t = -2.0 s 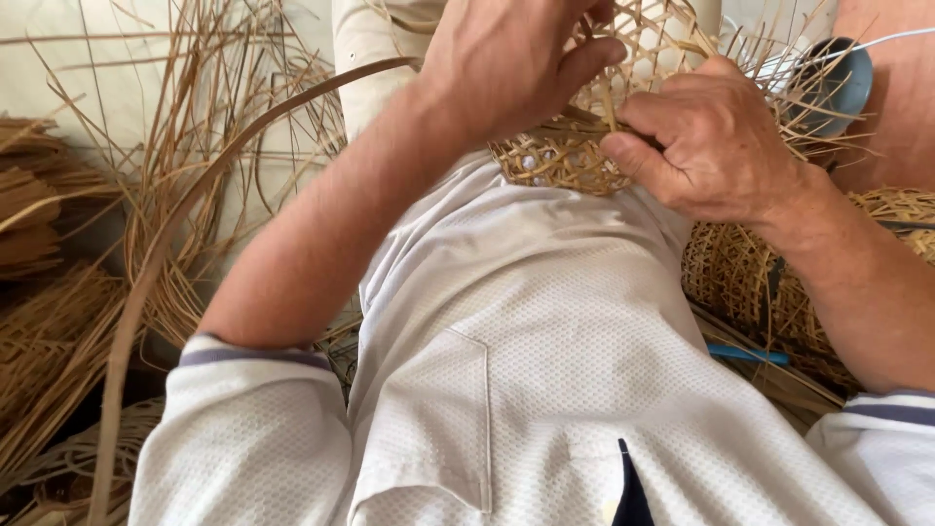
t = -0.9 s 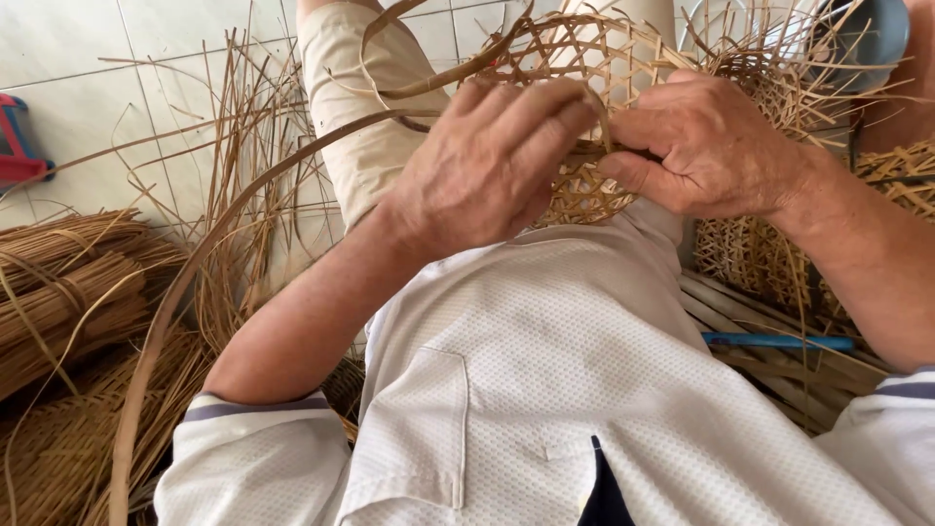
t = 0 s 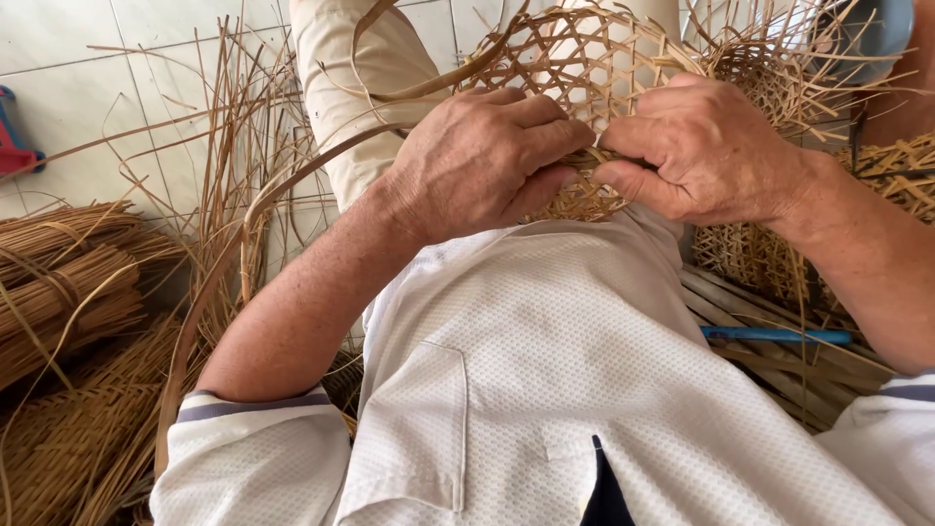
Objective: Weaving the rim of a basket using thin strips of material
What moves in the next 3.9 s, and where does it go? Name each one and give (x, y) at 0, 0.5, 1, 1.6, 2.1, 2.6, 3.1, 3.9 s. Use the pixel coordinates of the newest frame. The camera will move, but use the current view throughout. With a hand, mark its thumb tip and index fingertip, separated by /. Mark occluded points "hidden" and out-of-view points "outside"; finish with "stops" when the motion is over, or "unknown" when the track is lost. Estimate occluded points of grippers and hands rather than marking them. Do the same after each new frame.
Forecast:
open-weave bamboo basket: (587, 95) (577, 92) (597, 72) (587, 99) (587, 101) (597, 94) stops
thin pale binding strip: (263, 197) (205, 144) (218, 154) (373, 150) (180, 233) (172, 200) (348, 135) (197, 288)
left hand: (570, 171)/(580, 135) (572, 169)/(584, 149) (614, 163)/(604, 116) (363, 169)/(338, 123) (521, 196)/(517, 91) (413, 140)/(440, 51) (261, 133)/(265, 104) (6, 23)/outside
right hand: (603, 167)/(643, 166) (618, 184)/(597, 90) (636, 170)/(615, 140) (622, 178)/(602, 149) (620, 174)/(596, 147) (648, 170)/(622, 138) (628, 179)/(595, 123) (620, 162)/(595, 145)

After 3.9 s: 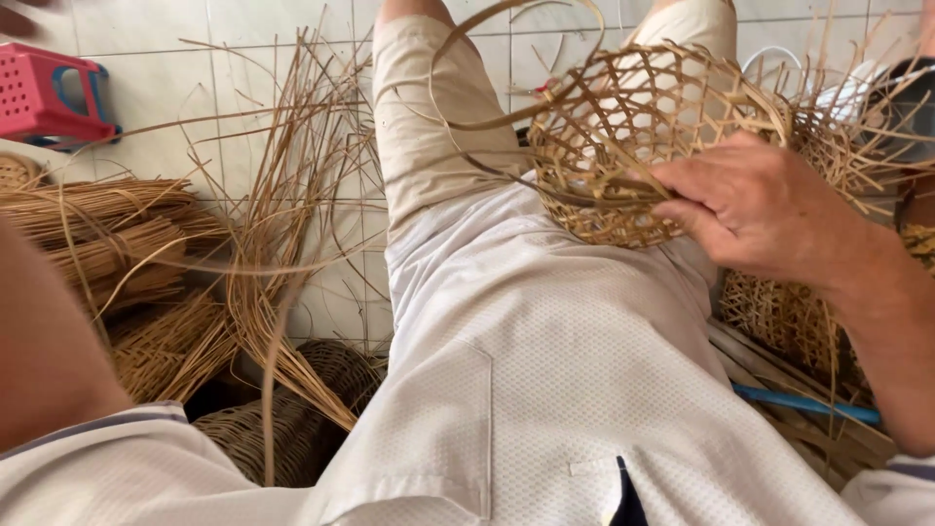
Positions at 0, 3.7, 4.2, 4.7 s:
open-weave bamboo basket: (650, 139) outside (665, 106) (675, 124)
thin pale binding strip: (248, 269) hidden hidden (552, 29)
right hand: (667, 204)/(644, 184) outside (675, 159)/(643, 132) (709, 170)/(682, 139)

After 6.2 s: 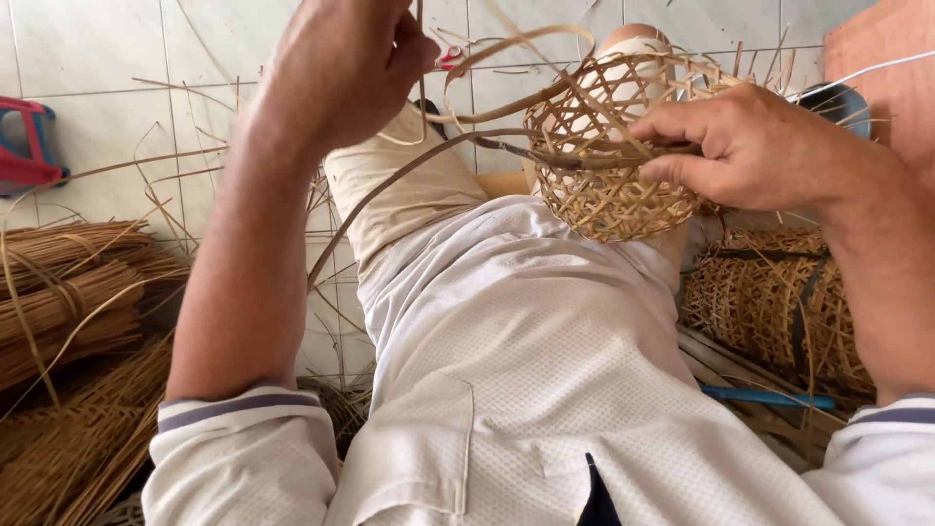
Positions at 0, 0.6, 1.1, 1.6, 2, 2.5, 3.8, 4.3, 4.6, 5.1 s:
open-weave bamboo basket: (625, 143) (625, 141) (622, 143) (648, 150) (653, 157) (660, 158) (655, 4) outside outside outside
thin pale binding strip: (562, 76) (576, 80) (388, 68) (628, 141) (627, 141) (632, 141) outside (678, 100) (650, 182) (618, 278)
left hand: (426, 43)/(429, 36) (290, 2)/(298, 17) (553, 150)/(531, 135) (581, 155)/(603, 141) (591, 179)/(610, 191) (583, 195)/(618, 196) (371, 384)/(311, 368) unknown
right hand: (656, 175)/(635, 152) (664, 160)/(642, 131) (652, 181)/(631, 154) (656, 213)/(671, 206) (663, 224)/(679, 215) (666, 234)/(687, 227) outside outside outside outside

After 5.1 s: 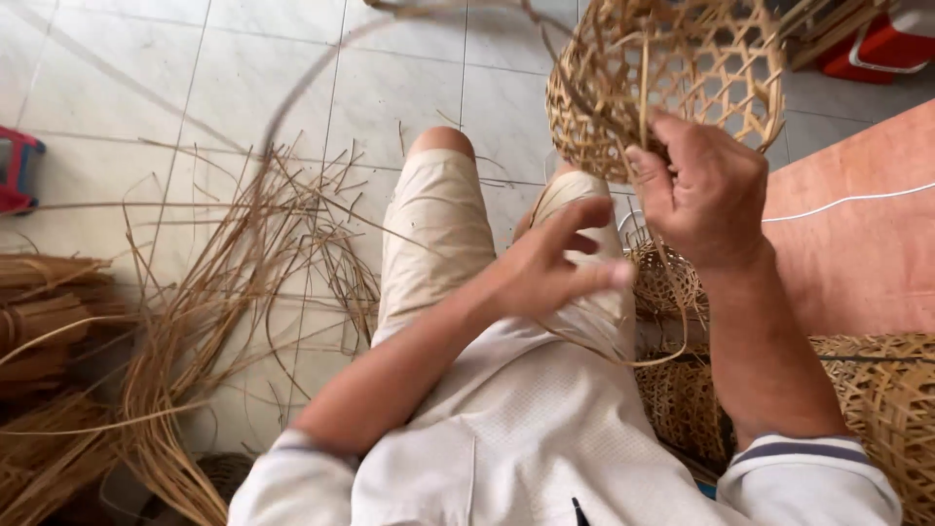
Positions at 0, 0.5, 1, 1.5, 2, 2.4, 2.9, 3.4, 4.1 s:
open-weave bamboo basket: (660, 80) (711, 66) (619, 228) (628, 227) (620, 232) (632, 235) (626, 230) (628, 228) (629, 236)
thin pale binding strip: (614, 358) (445, 163) (471, 336) (482, 339) (481, 341) (483, 337) (488, 344) stops
left hand: (622, 277)/(611, 206) (485, 228)/(491, 223) (357, 500)/(388, 443) (581, 240)/(579, 240) (568, 205)/(566, 210) (614, 228)/(614, 233) (563, 247)/(547, 259) (594, 215)/(610, 211) (617, 256)/(635, 244)
right hand: (643, 134)/(656, 116) (696, 102)/(716, 107) (600, 279)/(600, 259) (595, 279)/(598, 261) (594, 284)/(596, 262) (595, 290)/(598, 273) (603, 303)/(596, 273) (608, 298)/(605, 281) (609, 309)/(607, 286)

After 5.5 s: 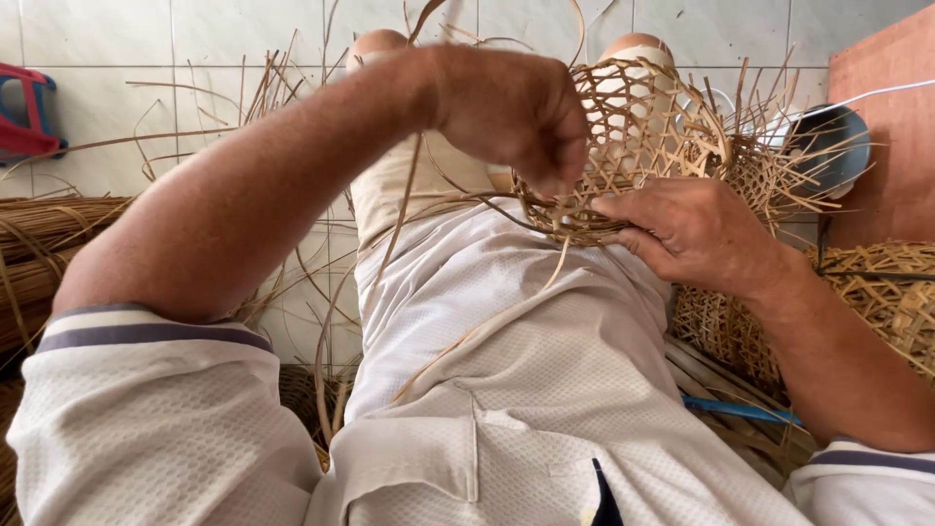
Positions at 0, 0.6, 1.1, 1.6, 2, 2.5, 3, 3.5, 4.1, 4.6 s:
open-weave bamboo basket: (625, 146) (623, 140) (620, 141) (610, 121) (612, 142) (626, 150) (625, 153) (629, 155) (629, 164) (635, 165)
thin pale binding strip: (504, 314) (512, 310) (480, 297) (444, 318) (463, 270) (492, 282) (494, 297) stops
left hand: (543, 197)/(561, 197) (606, 101)/(621, 97) (568, 174)/(598, 169) (521, 244)/(540, 209) (435, 291)/(454, 267) (556, 198)/(575, 173) (560, 205)/(567, 184) (561, 215)/(565, 186) (416, 129)/(440, 115) (575, 219)/(562, 121)
right hand: (623, 234)/(603, 204) (616, 221)/(610, 192) (606, 227)/(602, 200) (613, 173)/(624, 174) (610, 192)/(619, 181) (612, 224)/(615, 193) (601, 236)/(604, 198) (609, 244)/(607, 209) (604, 251)/(605, 216) (612, 278)/(596, 245)

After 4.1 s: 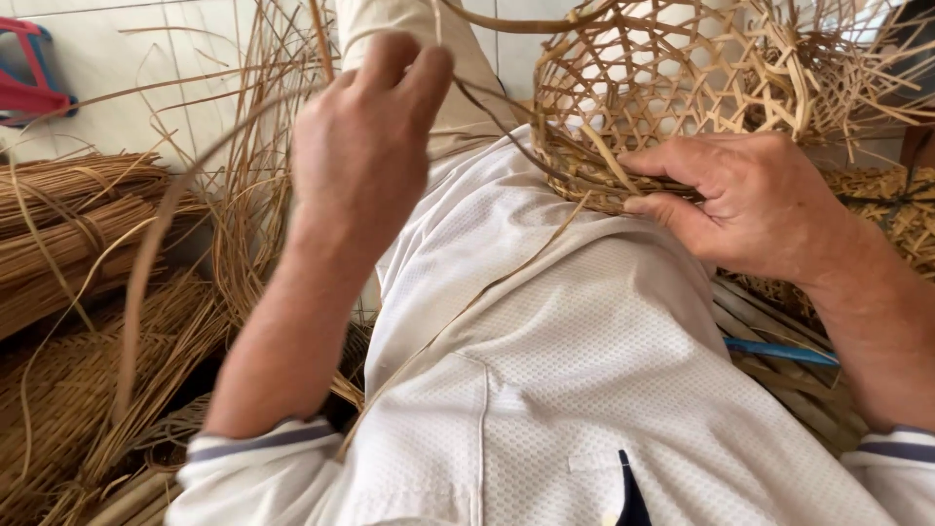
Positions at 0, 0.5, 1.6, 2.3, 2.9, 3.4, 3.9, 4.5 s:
open-weave bamboo basket: (665, 99) (671, 101) (677, 116) (676, 119) (683, 137) (696, 147) (689, 147) (674, 144)
left hand: (409, 81)/(434, 62) (597, 178)/(578, 54) (582, 209)/(595, 174) (642, 195)/(635, 147) (654, 186)/(651, 131) (658, 211)/(662, 159) (622, 201)/(628, 180) (615, 181)/(668, 141)
right hand: (635, 207)/(635, 166) (645, 238)/(625, 201) (687, 239)/(649, 217) (705, 216)/(667, 190) (715, 221)/(695, 198) (711, 248)/(686, 224) (701, 248)/(680, 226) (694, 224)/(669, 161)

